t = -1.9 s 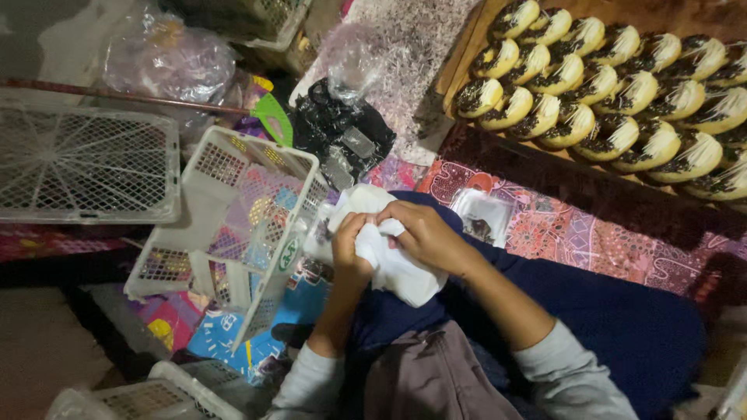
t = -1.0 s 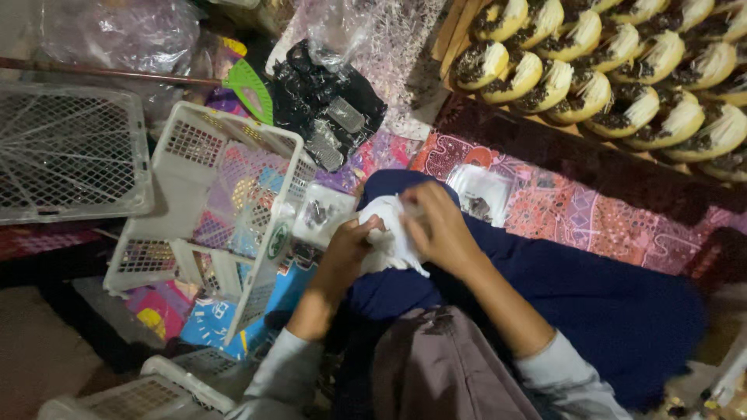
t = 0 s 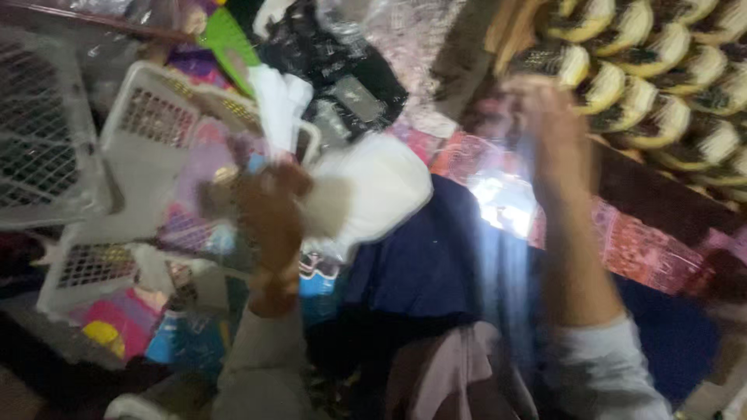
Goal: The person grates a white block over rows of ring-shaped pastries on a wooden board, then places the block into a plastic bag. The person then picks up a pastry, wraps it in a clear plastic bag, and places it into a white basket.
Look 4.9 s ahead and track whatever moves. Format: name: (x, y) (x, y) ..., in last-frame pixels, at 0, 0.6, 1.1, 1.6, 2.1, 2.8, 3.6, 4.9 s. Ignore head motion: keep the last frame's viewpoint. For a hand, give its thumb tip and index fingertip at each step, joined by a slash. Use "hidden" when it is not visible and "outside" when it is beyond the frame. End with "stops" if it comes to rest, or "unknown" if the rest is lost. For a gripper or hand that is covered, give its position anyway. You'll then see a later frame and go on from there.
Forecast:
white plastic bag with white block: (356, 192) (229, 169) (215, 179) stops
small metal grater: (356, 98) (356, 98) (356, 98) (394, 90) (395, 51) (364, 75) (362, 104) (313, 68)
small metal grater: (330, 124) (330, 124) (330, 124) (330, 124) (331, 112) (341, 92) (356, 111) (306, 68)
left hand: (294, 173)/(299, 175) (207, 161)/(209, 173) (358, 170)/(334, 166) (390, 134)/(384, 120) (337, 127)/(330, 126) (378, 112)/(384, 111) (362, 127)/(378, 129) (351, 100)/(340, 103)
right hand: (528, 115)/(512, 115) (383, 130)/(396, 122) (411, 132)/(414, 124) (384, 120)/(377, 135) (413, 112)/(416, 130) (384, 94)/(385, 107) (384, 137)/(386, 129) (358, 138)/(353, 112)

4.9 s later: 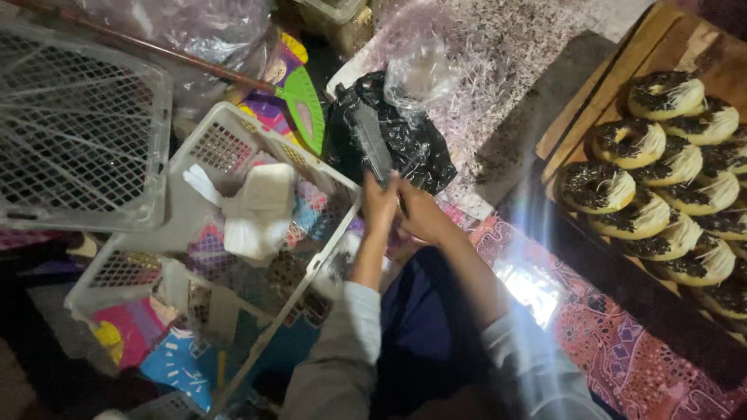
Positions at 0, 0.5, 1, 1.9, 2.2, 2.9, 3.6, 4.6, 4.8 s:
small metal grater: (371, 138) (283, 168) (310, 232) hidden hidden hidden hidden hidden hidden
small metal grater: (364, 135) (277, 169) (299, 221) hidden hidden hidden hidden hidden hidden
black plastic bag: (391, 138) (387, 145) (363, 82) (342, 98) stops
ring pastry with chocolate and cheese: (595, 187) (595, 187) (595, 187) (595, 187) (595, 187) (595, 187) (595, 187) (515, 296) (473, 326)
clear printed pastry wrapper: (529, 292) (529, 292) (529, 292) (529, 292) (525, 307) (548, 309) (520, 219) (509, 298) (477, 321)
left hand: (397, 169)/(386, 168) (279, 214)/(279, 212) (298, 261)/(286, 250) (398, 230)/(399, 208) (516, 283)/(529, 270) (523, 269)/(524, 242) (476, 180)/(490, 177) (495, 336)/(497, 296) (450, 330)/(450, 316)
right hand: (396, 205)/(397, 181) (395, 191)/(395, 180) (387, 93)/(380, 98) (519, 215)/(506, 212) (484, 408)/(482, 395) (544, 300)/(552, 288) (574, 218)/(614, 190) (498, 310)/(513, 265) (471, 334)/(474, 310)

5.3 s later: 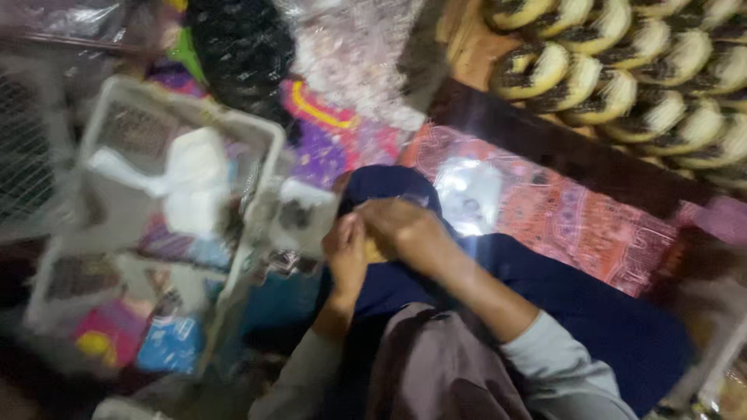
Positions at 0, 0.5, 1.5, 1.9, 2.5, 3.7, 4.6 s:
ring pastry with chocolate and cheese: (373, 243) (401, 225) (486, 217) (541, 237) stops
ring pastry with chocolate and cheese: (531, 70) (531, 70) (531, 70) (531, 70) (531, 70) (478, 110) (390, 233)
clear printed pastry wrapper: (376, 237) (401, 218) (483, 217) (541, 237) stops
clear printed pastry wrapper: (469, 196) (469, 196) (469, 196) (487, 194) (500, 154) (477, 124) (390, 230)
left hand: (360, 222)/(360, 216) (395, 240)/(388, 226) (464, 203)/(462, 194) (479, 190)/(485, 183) (487, 173)/(465, 144) (483, 172)/(464, 138) (375, 214)/(378, 203)
right hand: (380, 234)/(365, 211) (415, 246)/(415, 211) (497, 212)/(504, 205) (503, 190)/(514, 181) (491, 170)/(499, 140) (467, 138)/(501, 99) (396, 222)/(386, 200)

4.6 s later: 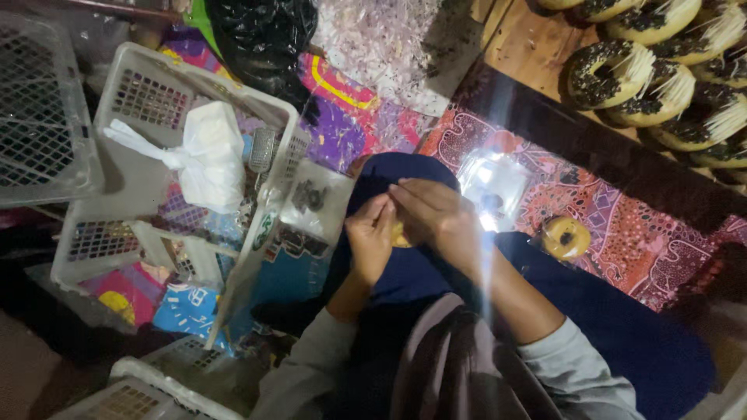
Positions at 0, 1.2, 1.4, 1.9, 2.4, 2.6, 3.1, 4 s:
ring pastry with chocolate and cheese: (403, 228) (417, 208) (416, 220) (557, 234) (572, 235) stops
clear printed pastry wrapper: (403, 225) (416, 208) (418, 221) (558, 234) (572, 235) stops
clear printed pastry wrapper: (493, 189) (493, 189) (493, 189) (489, 191) (510, 183) (527, 184) (531, 184) (543, 147)
left hand: (389, 204)/(393, 193) (378, 217)/(382, 221) (392, 236)/(391, 244) (489, 176)/(495, 166) (486, 160)/(486, 149) (511, 193)/(512, 188) (500, 168)/(498, 163) (514, 152)/(519, 132)
right hand: (410, 216)/(401, 192) (454, 199)/(452, 211) (455, 217)/(455, 219) (572, 224)/(602, 218) (504, 192)/(512, 178) (510, 203)/(529, 175) (551, 194)/(588, 163) (538, 177)/(548, 151)

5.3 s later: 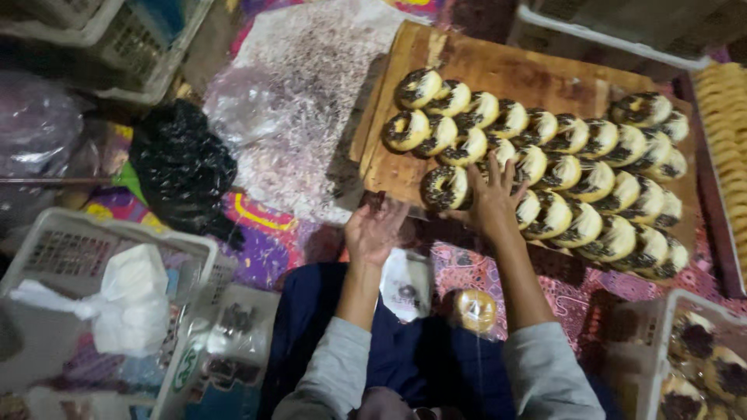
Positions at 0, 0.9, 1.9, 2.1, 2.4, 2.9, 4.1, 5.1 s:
ring pastry with chocolate and cheese: (445, 188) (426, 232) (357, 303) (329, 329) (330, 326) (324, 329) hidden (333, 323)
clear printed pastry wrapper: (376, 212) (416, 219) (359, 302) (332, 325) (330, 324) (324, 327) hidden (335, 319)
left hand: (367, 204)/(379, 197) (406, 228)/(421, 213) (341, 308)/(346, 297) (318, 316)/(316, 302) (307, 315)/(322, 308) (316, 308)/(323, 298) (327, 316)/(332, 306) (305, 307)/(318, 307)
right hand: (449, 216)/(474, 163) (424, 253)/(444, 214) (361, 313)/(369, 290) (341, 312)/(348, 312) (353, 298)/(354, 298) (329, 323)/(309, 301) (348, 322)/(334, 301) (364, 296)/(357, 296)

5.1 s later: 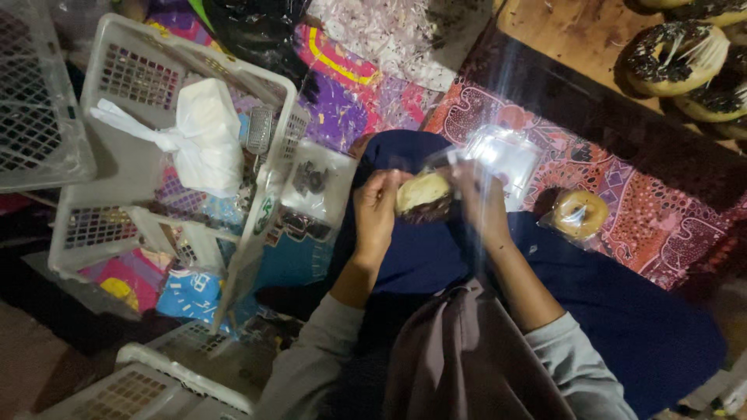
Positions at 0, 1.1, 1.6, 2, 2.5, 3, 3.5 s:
ring pastry with chocolate and cheese: hidden hidden hidden hidden hidden (559, 212) (616, 243)
ring pastry with chocolate and cheese: (579, 213) (589, 215) (592, 211) (611, 221) (641, 235) outside outside
ring pastry with chocolate and cheese: (424, 196) (614, 251) (627, 228) (632, 236) (646, 247) outside outside
clear printed pastry wrapper: hidden hidden hidden hidden hidden (559, 212) (616, 243)
clear printed pastry wrapper: (579, 213) (589, 215) (592, 211) (611, 221) (641, 235) outside outside
clear printed pastry wrapper: (426, 192) (614, 251) (627, 228) (632, 236) (646, 247) outside outside
left hand: (393, 173)/(405, 176) (554, 252)/(593, 217) (581, 215)/(597, 201) (594, 225)/(611, 204) (627, 228)/(632, 208) (596, 256)/(603, 232) (600, 232)/(613, 223)
right hand: (460, 173)/(449, 172) (621, 263)/(616, 242) (650, 236)/(648, 226) (667, 241)/(679, 234) (697, 268)/(694, 255) outside (740, 355)/outside

